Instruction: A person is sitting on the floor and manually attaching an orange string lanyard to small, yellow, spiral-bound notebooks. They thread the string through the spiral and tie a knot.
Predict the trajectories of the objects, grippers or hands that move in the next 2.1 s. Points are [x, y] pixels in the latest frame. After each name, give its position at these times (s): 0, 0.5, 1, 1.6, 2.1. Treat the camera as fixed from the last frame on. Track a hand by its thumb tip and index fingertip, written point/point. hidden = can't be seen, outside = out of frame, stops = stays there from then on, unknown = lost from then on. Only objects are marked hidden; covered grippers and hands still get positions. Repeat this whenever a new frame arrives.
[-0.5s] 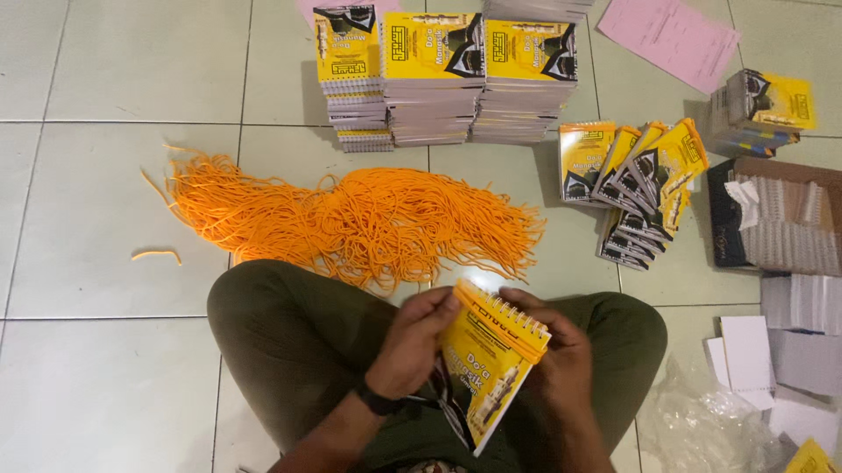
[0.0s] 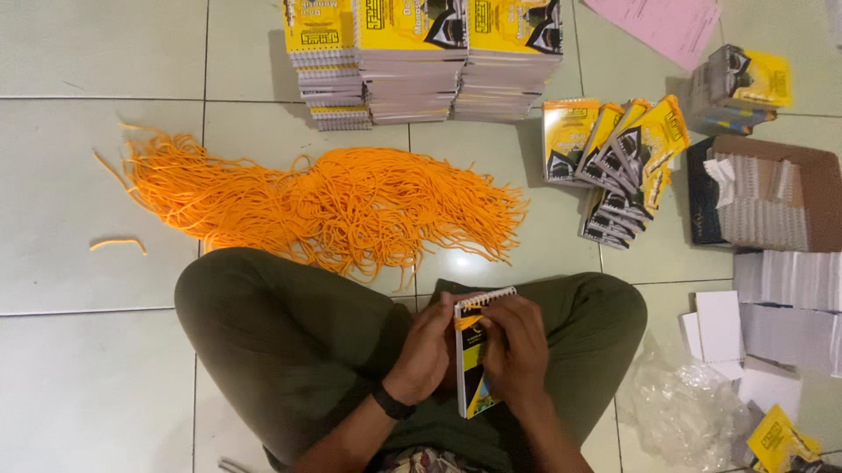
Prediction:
yellow spiral-bound notebook: [482, 352] [457, 358] [450, 362] [449, 370] [455, 348]
orange string lanyard: [470, 319] [447, 314] [456, 320] [457, 325] [448, 315]
left hand: [445, 297]/[481, 293] [448, 316]/[453, 310] [446, 316]/[450, 315] [438, 332]/[448, 332] [442, 312]/[446, 303]
right hand: [489, 318]/[485, 313] [461, 318]/[456, 309] [465, 330]/[467, 319] [473, 329]/[468, 331] [451, 322]/[453, 309]

